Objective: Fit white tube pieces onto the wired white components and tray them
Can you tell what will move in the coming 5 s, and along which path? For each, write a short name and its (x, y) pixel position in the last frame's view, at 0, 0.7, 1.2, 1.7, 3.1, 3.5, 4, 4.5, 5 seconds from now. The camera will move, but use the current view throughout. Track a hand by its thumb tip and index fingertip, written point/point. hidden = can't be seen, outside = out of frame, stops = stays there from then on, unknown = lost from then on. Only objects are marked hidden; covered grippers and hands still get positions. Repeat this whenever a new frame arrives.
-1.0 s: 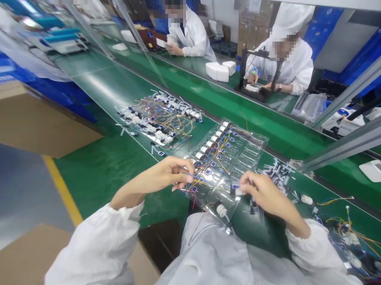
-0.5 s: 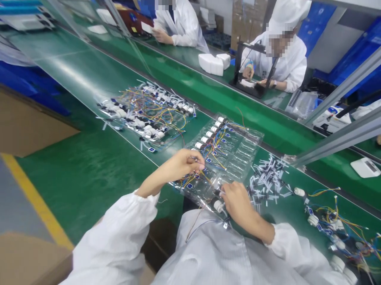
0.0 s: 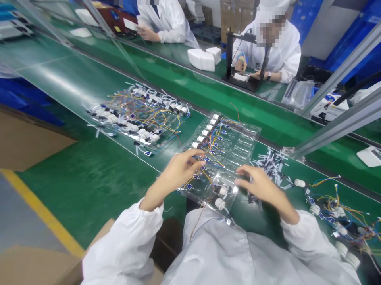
white cylindrical component with wires: (300, 183) (300, 183) (300, 183) hidden (261, 38) (271, 96) (290, 116) (284, 118) (277, 107)
white tube piece with black connector: hidden hidden hidden hidden hidden (322, 142) (311, 129) (309, 123) (313, 122)
left hand: (207, 162)/(206, 156) (299, 143)/(291, 132) (300, 180)/(299, 175) unknown
right hand: (236, 181)/(236, 175) (249, 182)/(247, 180) (258, 196)/(265, 200) (340, 180)/(339, 172) (273, 154)/(274, 158) (301, 138)/(308, 142) (288, 125)/(298, 116) (330, 105)/(316, 99) (326, 108)/(321, 105)

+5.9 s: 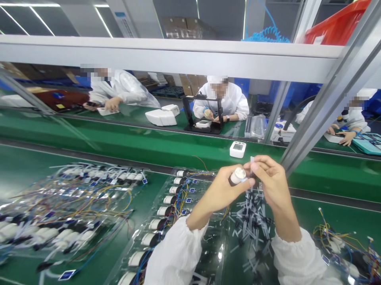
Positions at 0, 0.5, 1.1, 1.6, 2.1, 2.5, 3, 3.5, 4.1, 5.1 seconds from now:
white cylindrical component with wires: (238, 176) (240, 180) (223, 173) (232, 175) (230, 178) (231, 179) (232, 179) (230, 180) (229, 181) (229, 186)
white tube piece with black connector: (252, 169) (257, 167) (260, 167) (252, 178) (249, 176) (250, 176) (249, 178) (247, 177) (247, 180) (247, 181)
left hand: (258, 180)/(251, 182) (260, 184)/(253, 187) (245, 178)/(234, 184) (232, 170)/(228, 188) (228, 159)/(227, 188) (229, 163)/(224, 187) (227, 165)/(225, 185) (227, 166)/(224, 186) (226, 165)/(224, 189) (231, 167)/(229, 195)
right hand: (252, 163)/(253, 161) (259, 158)/(265, 152) (247, 168)/(248, 169) (236, 176)/(238, 177) (235, 175)/(237, 178) (237, 173)/(237, 179) (237, 173)/(236, 181) (234, 173)/(233, 182) (232, 177)/(230, 186) (244, 180)/(231, 187)

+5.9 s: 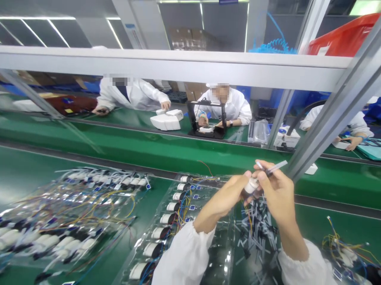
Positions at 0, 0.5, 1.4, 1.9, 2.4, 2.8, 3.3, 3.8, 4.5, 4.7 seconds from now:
white cylindrical component with wires: (251, 187) (264, 191) (275, 196) (293, 216) (320, 218) (291, 211) (300, 215) (300, 214) (305, 214) (300, 212)
white tube piece with black connector: (267, 171) (280, 171) (274, 179) (295, 195) (325, 187) (293, 186) (303, 189) (300, 188) (304, 186) (299, 186)
left hand: (255, 171)/(258, 192) (255, 168)/(251, 169) (239, 167)/(234, 158) (258, 184)/(247, 175) (290, 179)/(288, 176) (278, 186)/(282, 187) (282, 187)/(290, 189) (278, 183)/(284, 183) (275, 180)/(284, 181) (272, 178)/(285, 180)
right hand: (258, 173)/(256, 165) (276, 166)/(275, 173) (279, 169)/(267, 176) (302, 183)/(286, 184) (318, 180)/(307, 180) (283, 183)/(280, 184) (290, 187)/(288, 188) (285, 188)/(284, 188) (287, 186)/(288, 188) (286, 184)/(286, 188)

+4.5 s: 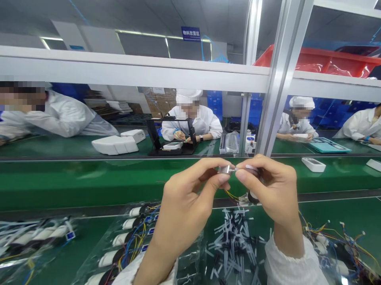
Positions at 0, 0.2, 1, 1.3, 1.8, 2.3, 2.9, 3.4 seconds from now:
white cylindrical component with wires: (254, 196) (250, 197) (241, 191) (238, 189) (245, 193) (252, 196) (260, 192) outside
white tube piece with black connector: (249, 169) (245, 170) (235, 167) (233, 166) (236, 169) (243, 171) (270, 167) (190, 277)
left hand: (224, 171)/(232, 170) (223, 171)/(232, 168) (216, 170)/(228, 166) (220, 168)/(224, 166) (220, 169)/(226, 170) (223, 174)/(234, 177) (226, 190)/(226, 192) outside
right hand: (234, 173)/(234, 175) (233, 171)/(233, 175) (238, 165)/(228, 173) (228, 165)/(228, 169) (238, 164)/(227, 172) (235, 172)/(235, 179) (261, 162)/(262, 163) (194, 277)/outside

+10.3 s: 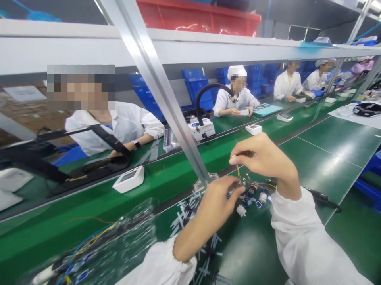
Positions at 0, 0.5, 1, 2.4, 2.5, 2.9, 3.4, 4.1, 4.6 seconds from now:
white cylindrical component with wires: (243, 190) (244, 179) (247, 170) (235, 204) (235, 205) (230, 208) (229, 211) (232, 189) (239, 180)
left hand: (240, 184)/(241, 184) (226, 163)/(226, 169) (232, 158)/(232, 164) (246, 179)/(245, 182) (249, 181)/(245, 183) (247, 183)/(240, 182) (243, 183)/(239, 184) (215, 179)/(221, 183) (225, 174)/(227, 173)
right hand: (233, 158)/(235, 165) (248, 144)/(250, 147) (243, 136)/(245, 139) (229, 148)/(235, 151) (228, 149)/(233, 151) (229, 149)/(234, 149) (227, 150)/(233, 150) (225, 148)/(229, 150) (218, 147)/(223, 151)

